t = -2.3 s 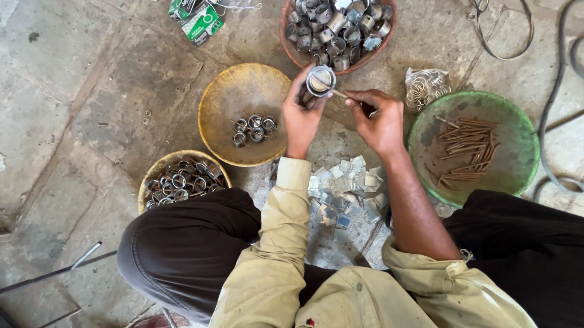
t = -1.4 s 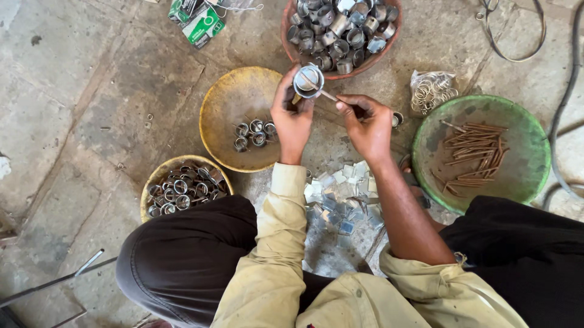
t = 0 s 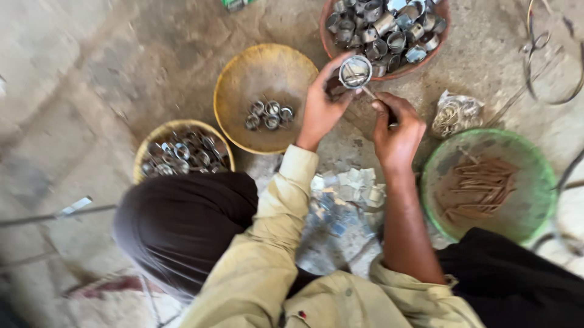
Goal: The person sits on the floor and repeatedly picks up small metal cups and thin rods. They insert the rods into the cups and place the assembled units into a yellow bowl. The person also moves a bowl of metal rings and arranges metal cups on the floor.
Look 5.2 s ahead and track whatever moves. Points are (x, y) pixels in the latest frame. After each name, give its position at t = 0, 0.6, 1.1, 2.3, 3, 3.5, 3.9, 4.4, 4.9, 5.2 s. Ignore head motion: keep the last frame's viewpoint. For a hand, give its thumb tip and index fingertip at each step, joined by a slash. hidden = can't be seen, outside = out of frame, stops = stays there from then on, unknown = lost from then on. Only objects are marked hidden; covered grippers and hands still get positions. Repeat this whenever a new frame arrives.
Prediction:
small metal cup: (355, 71) (353, 77) (371, 92) hidden (285, 102) stops
thin copper-colored rod: (367, 90) (363, 93) (382, 107) hidden hidden hidden hidden hidden hidden hidden
small metal cup: hidden hidden hidden (408, 117) (378, 132) (353, 100) (338, 93) (336, 90) (343, 88) (342, 88)
thin copper-colored rod: hidden hidden hidden hidden hidden hidden (368, 103) (362, 105) (354, 101) (354, 101)
left hand: (361, 93)/(352, 56) (359, 94)/(349, 60) (371, 110)/(367, 75) (321, 83)/(315, 66) (371, 142)/(375, 132) (358, 109)/(351, 102) (347, 103)/(339, 94) (347, 103)/(337, 88) (347, 105)/(328, 65) (346, 105)/(339, 72)
right hand: (380, 104)/(382, 95) (375, 106)/(380, 97) (374, 107)/(381, 105) (454, 192)/(484, 194) (476, 197)/(487, 206) (440, 124)/(443, 118) (398, 118)/(396, 111) (378, 124)/(377, 115) (366, 125)/(365, 118) (367, 123)/(368, 115)

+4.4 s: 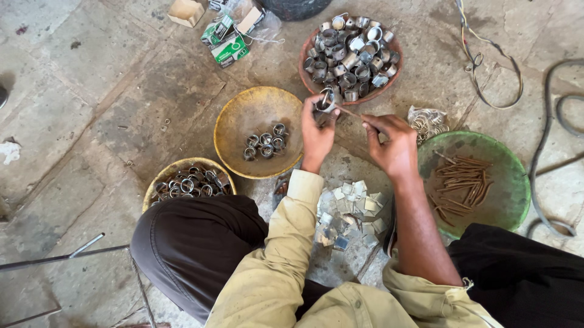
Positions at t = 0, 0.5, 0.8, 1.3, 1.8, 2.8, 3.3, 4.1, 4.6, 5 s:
small metal cup: (327, 100) (332, 96) (331, 96) (330, 99) (328, 99) (264, 118) stops
thin copper-colored rod: (351, 113) (344, 112) (344, 112) (344, 114) (343, 111) hidden hidden (268, 105) hidden hidden
small metal cup: (404, 145) (404, 145) (404, 145) (404, 145) (404, 145) (404, 145) (404, 145) (388, 154) (352, 144) (316, 103)
left hand: (338, 111)/(327, 99) (338, 112)/(316, 79) (337, 112)/(327, 83) (337, 112)/(324, 85) (337, 111)/(322, 86) (273, 124)/(248, 110) (278, 114)/(259, 93) (388, 152)/(395, 148) (359, 146)/(354, 145) (323, 109)/(311, 93)
right hand: (369, 123)/(366, 116) (358, 127)/(356, 121) (359, 125)/(358, 119) (358, 124)/(353, 122) (356, 121)/(355, 113) (414, 139)/(415, 137) (447, 195)/(473, 192) (447, 188)/(456, 198) (438, 155)/(439, 155) (373, 118)/(369, 113)

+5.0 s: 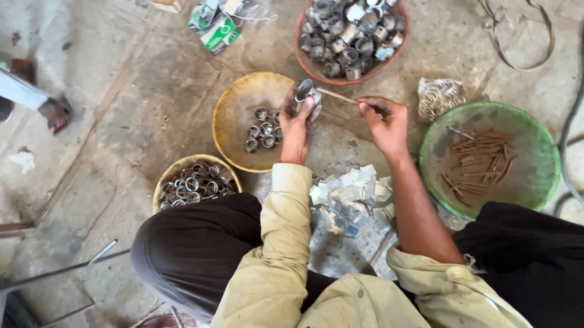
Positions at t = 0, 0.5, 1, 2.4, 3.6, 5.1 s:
small metal cup: (307, 91) (294, 87) (309, 94) (314, 115) hidden (243, 102)
thin copper-colored rod: (339, 96) (327, 98) (332, 101) (328, 128) hidden hidden
left hand: (311, 99)/(298, 83) (303, 99)/(288, 79) (305, 108)/(292, 86) (324, 121)/(307, 105) (264, 105)/(242, 93) (331, 144)/(327, 129)
right hand: (364, 105)/(360, 100) (355, 108)/(352, 101) (346, 111)/(343, 102) (334, 139)/(337, 130) (334, 129)/(336, 123) (336, 77)/(329, 62)

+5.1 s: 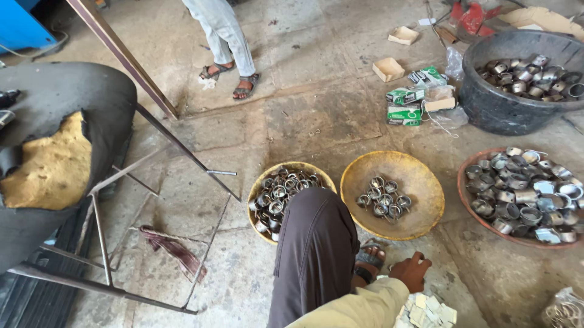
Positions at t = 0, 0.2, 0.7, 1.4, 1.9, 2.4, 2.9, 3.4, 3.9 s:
left hand: (422, 281)/(431, 265) (422, 281)/(433, 268) (441, 310)/(455, 298) (442, 327)/(453, 318) outside/(453, 322) outside/(452, 327) outside outside/(431, 325) outside/(425, 322)
right hand: (501, 240)/(501, 223) (532, 250)/(535, 235) (482, 233)/(482, 220) (488, 226)/(489, 212) (493, 235)/(495, 225) (499, 230)/(500, 221) (499, 226)/(497, 213) (486, 222)/(490, 208) (474, 229)/(484, 218)

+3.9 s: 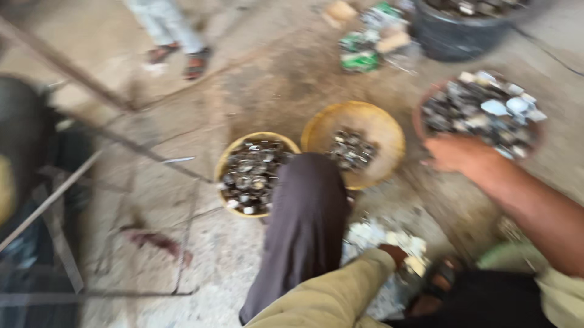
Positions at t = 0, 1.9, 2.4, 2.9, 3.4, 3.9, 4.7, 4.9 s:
red bowl of metal cups: (479, 118) (479, 118) (479, 118) (479, 118) (487, 132) (480, 139) stops
left hand: (399, 268)/(404, 262) (373, 235)/(372, 223) (397, 224)/(398, 218) (411, 213)/(418, 206) (410, 214)/(411, 212) (413, 215)/(413, 209) (450, 143)/(444, 121) (450, 147)/(444, 130)

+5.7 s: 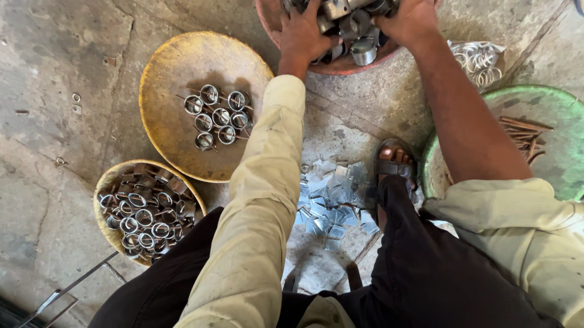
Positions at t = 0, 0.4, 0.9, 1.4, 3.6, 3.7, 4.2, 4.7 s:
bunch of metal cups: (351, 18) (346, 36) (367, 121) (363, 156) (377, 162) stops
small metal cup: hidden hidden hidden hidden (344, 117) (356, 140) (381, 170) (379, 155)
handful of metal cups: hidden hidden hidden hidden hidden (357, 40) (391, 108) (415, 115)
left hand: (336, 42)/outside (330, 54)/(312, 31) (368, 139)/(357, 123) (339, 169)/(345, 153) (356, 124)/(338, 99) (363, 150)/(354, 124) (378, 184)/(383, 156) (369, 167)/(366, 146)
right hand: (377, 24)/(398, 1) (372, 57)/(387, 27) (366, 132)/(375, 117) (374, 150)/(370, 136) unknown

